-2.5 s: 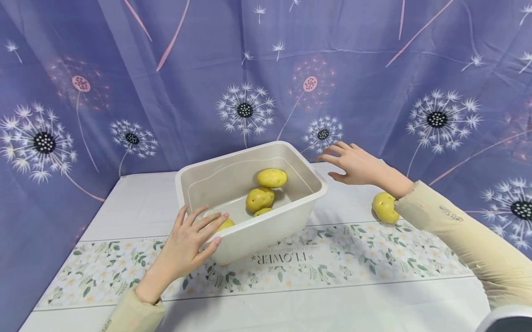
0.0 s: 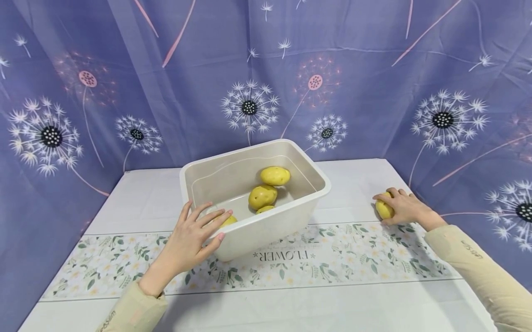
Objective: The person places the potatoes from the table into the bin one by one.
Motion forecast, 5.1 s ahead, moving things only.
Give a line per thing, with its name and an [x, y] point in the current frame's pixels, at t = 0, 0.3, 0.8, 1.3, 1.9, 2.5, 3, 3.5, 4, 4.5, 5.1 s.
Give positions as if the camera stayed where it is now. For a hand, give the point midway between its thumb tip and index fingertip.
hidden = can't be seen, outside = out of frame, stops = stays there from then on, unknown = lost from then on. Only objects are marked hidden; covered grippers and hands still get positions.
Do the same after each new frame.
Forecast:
yellow potato: [386, 207] [386, 208] [384, 200] [372, 189] [359, 171] [340, 153] [323, 147] [296, 145] [277, 149] [259, 163] [244, 174]
right hand: [380, 211] [381, 211] [379, 205] [367, 195] [353, 178] [336, 162] [318, 157] [293, 155] [273, 159] [255, 172] [242, 183]

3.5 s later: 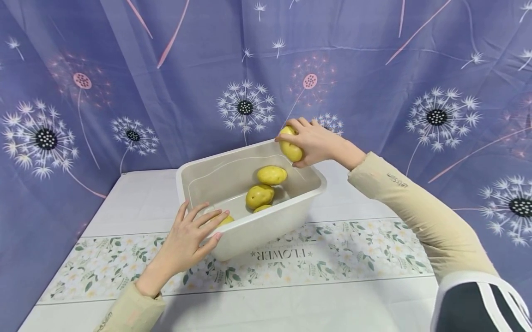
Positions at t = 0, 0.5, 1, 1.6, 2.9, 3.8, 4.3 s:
yellow potato: [291, 144] [272, 148] [254, 162] [240, 174] [237, 208] stops
right hand: [288, 154] [269, 159] [251, 171] [239, 183] [249, 174] [285, 176] [304, 182]

